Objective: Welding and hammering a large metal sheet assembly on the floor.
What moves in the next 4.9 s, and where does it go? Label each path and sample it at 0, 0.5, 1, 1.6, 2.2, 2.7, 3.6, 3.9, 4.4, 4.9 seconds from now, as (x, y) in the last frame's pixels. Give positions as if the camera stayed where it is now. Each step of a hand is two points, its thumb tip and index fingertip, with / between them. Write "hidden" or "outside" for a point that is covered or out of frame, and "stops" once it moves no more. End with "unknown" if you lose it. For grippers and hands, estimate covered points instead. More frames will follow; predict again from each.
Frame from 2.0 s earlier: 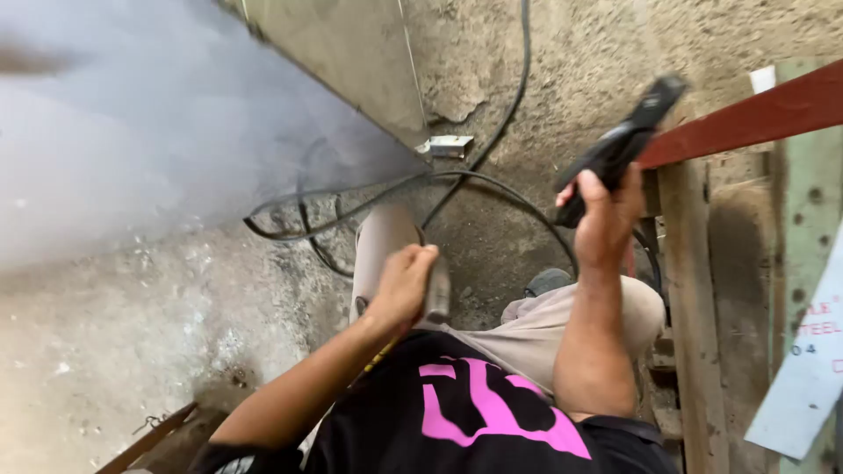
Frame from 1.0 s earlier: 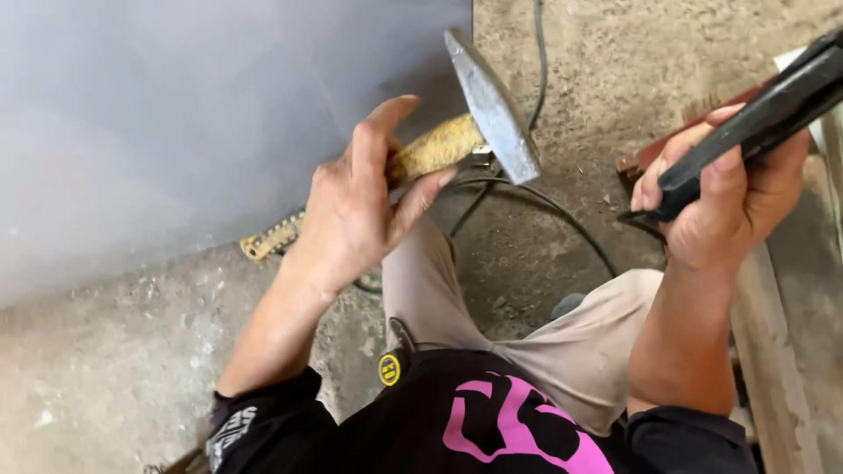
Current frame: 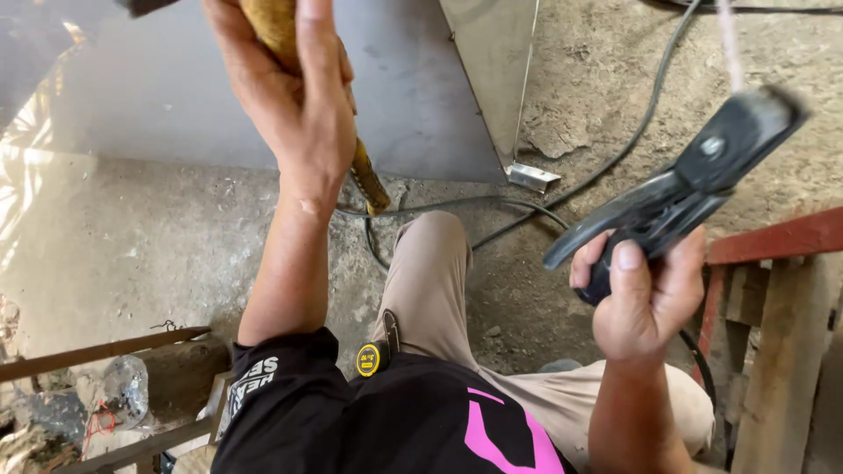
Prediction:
hammer with worn yellow handle: (279, 39) hidden hidden (302, 10) outside (346, 51) (440, 277) (430, 278) (431, 282) (423, 284)
black electrode holder with welding rod: (678, 198) (691, 198) (677, 203) (673, 190) (681, 167) (668, 187) (586, 183) (572, 175) (567, 186) (557, 175)
right hand: (632, 241)/(634, 216) (653, 235)/(651, 239) (646, 241)/(646, 234) (635, 229)/(638, 213) (634, 214)/(674, 175) (625, 242)/(646, 162) (577, 230)/(604, 162) (565, 225)/(594, 154) (560, 233)/(587, 164) (553, 226)/(576, 156)

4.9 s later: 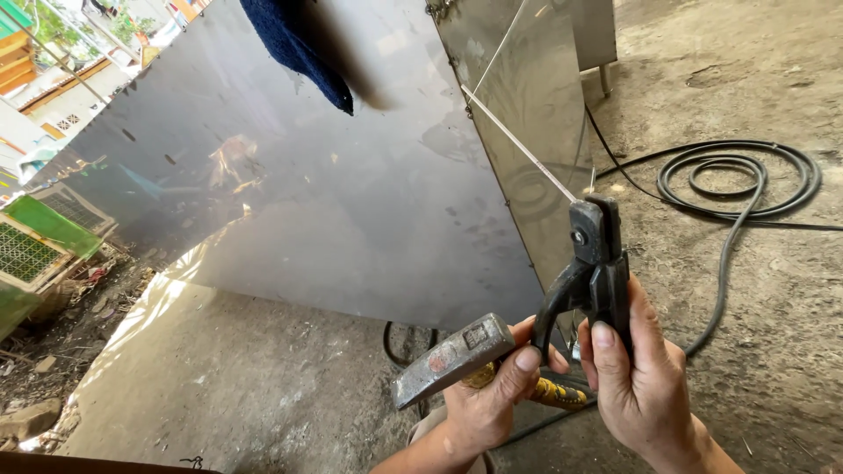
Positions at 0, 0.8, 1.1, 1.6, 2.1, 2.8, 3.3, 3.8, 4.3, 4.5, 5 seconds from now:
hammer with worn yellow handle: (474, 373) (473, 368) (474, 368) (474, 370) (476, 368) (477, 371) (479, 379) (480, 379) (480, 387) stops
black electrode holder with welding rod: (599, 279) (598, 272) (600, 273) (600, 274) (599, 269) (602, 271) (602, 280) (607, 280) (612, 293) stops
left hand: (530, 351)/(541, 313) (528, 347)/(539, 306) (528, 347)/(539, 309) (529, 348)/(541, 309) (530, 350)/(539, 310) (534, 354)/(543, 314) (534, 361)/(544, 319) (535, 360)/(546, 320) (541, 369)/(552, 333) (544, 370)/(558, 333) (547, 370)/(559, 333)
right hand: (601, 326)/(614, 265) (598, 320)/(609, 258) (600, 321)/(610, 260) (600, 321)/(609, 261) (600, 321)/(608, 259) (601, 324)/(608, 264) (603, 329)/(608, 270) (604, 330)/(611, 270) (610, 343)/(618, 280) stops

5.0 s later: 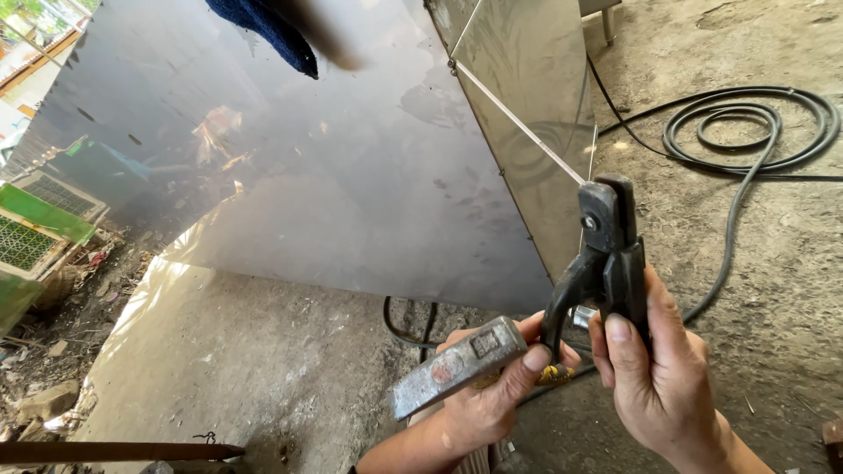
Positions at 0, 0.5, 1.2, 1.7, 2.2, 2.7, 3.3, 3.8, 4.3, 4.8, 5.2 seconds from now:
hammer with worn yellow handle: (474, 374) (478, 375) (476, 376) (467, 370) (455, 367) (456, 363) (453, 365) (454, 368) (454, 366) (450, 358) (448, 357)
black electrode holder with welding rod: (614, 263) (622, 267) (617, 265) (625, 258) (612, 261) (603, 260) (604, 266) (603, 271) (600, 270) (583, 255) (583, 253)
left hand: (547, 355)/(560, 313) (551, 357)/(566, 314) (553, 357)/(571, 326) (534, 348)/(547, 310) (525, 343)/(542, 309) (518, 342)/(532, 304) (519, 345)/(535, 307) (519, 346)/(533, 308) (520, 348)/(532, 312) (504, 335)/(504, 298) (500, 333)/(504, 297)
right hand: (616, 321)/(627, 252) (622, 321)/(628, 255) (619, 321)/(623, 256) (611, 305)/(620, 244) (597, 312)/(614, 246) (595, 309)/(620, 243) (596, 314)/(621, 251) (593, 315)/(615, 253) (593, 316)/(603, 260) (581, 301)/(603, 239) (581, 302)/(602, 238)

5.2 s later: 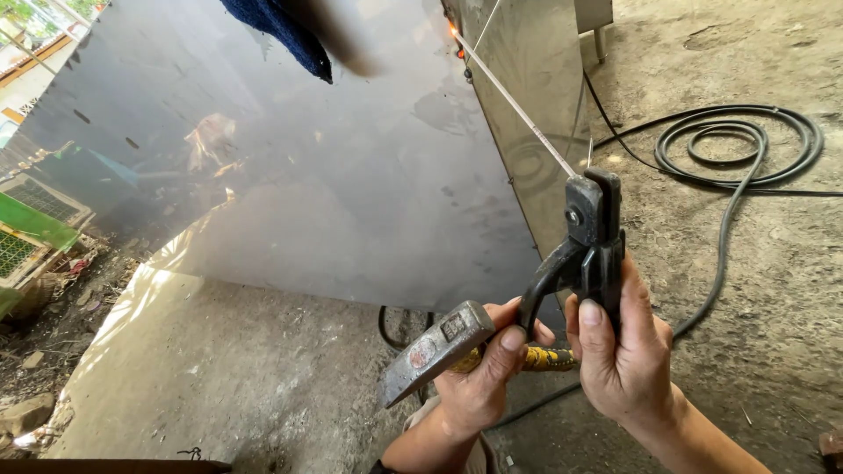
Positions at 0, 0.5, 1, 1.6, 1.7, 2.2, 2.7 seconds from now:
hammer with worn yellow handle: (460, 359) (459, 359) (446, 344) (446, 344) (447, 343) (445, 343) (440, 340)
black electrode holder with welding rod: (593, 255) (600, 254) (591, 232) (590, 233) (588, 232) (590, 230) (582, 223)
left hand: (511, 336)/(515, 299) (513, 337)/(514, 298) (502, 318)/(501, 279) (502, 319)/(500, 281) (501, 319)/(500, 282) (499, 316)/(497, 280) (491, 313)/(490, 277)
right hand: (591, 304)/(611, 241) (594, 302)/(615, 240) (582, 281)/(609, 221) (583, 283)/(609, 222) (583, 282)/(612, 220) (583, 278)/(610, 214) (576, 274)/(601, 211)

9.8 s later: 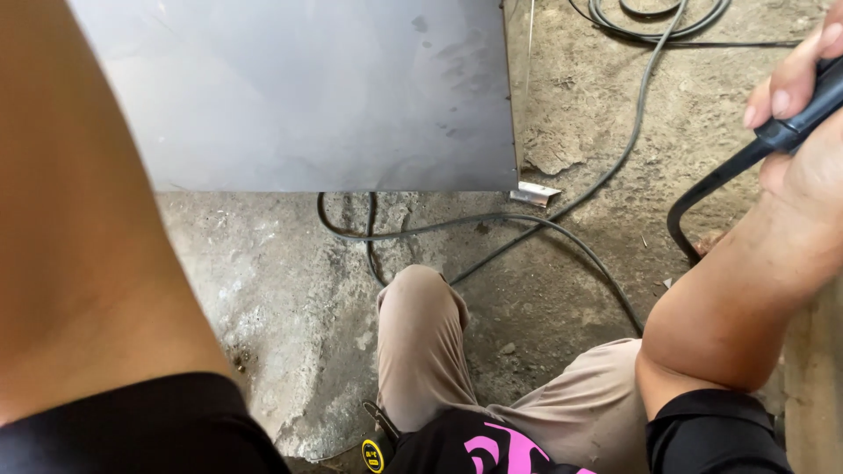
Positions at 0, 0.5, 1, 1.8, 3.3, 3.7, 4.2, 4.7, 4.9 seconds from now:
hammer with worn yellow handle: hidden (297, 110) (446, 75) hidden (489, 280) (491, 280) (490, 274) stops
black electrode holder with welding rod: hidden (760, 201) (683, 191) (762, 196) (613, 195) (614, 193) (604, 190) stops

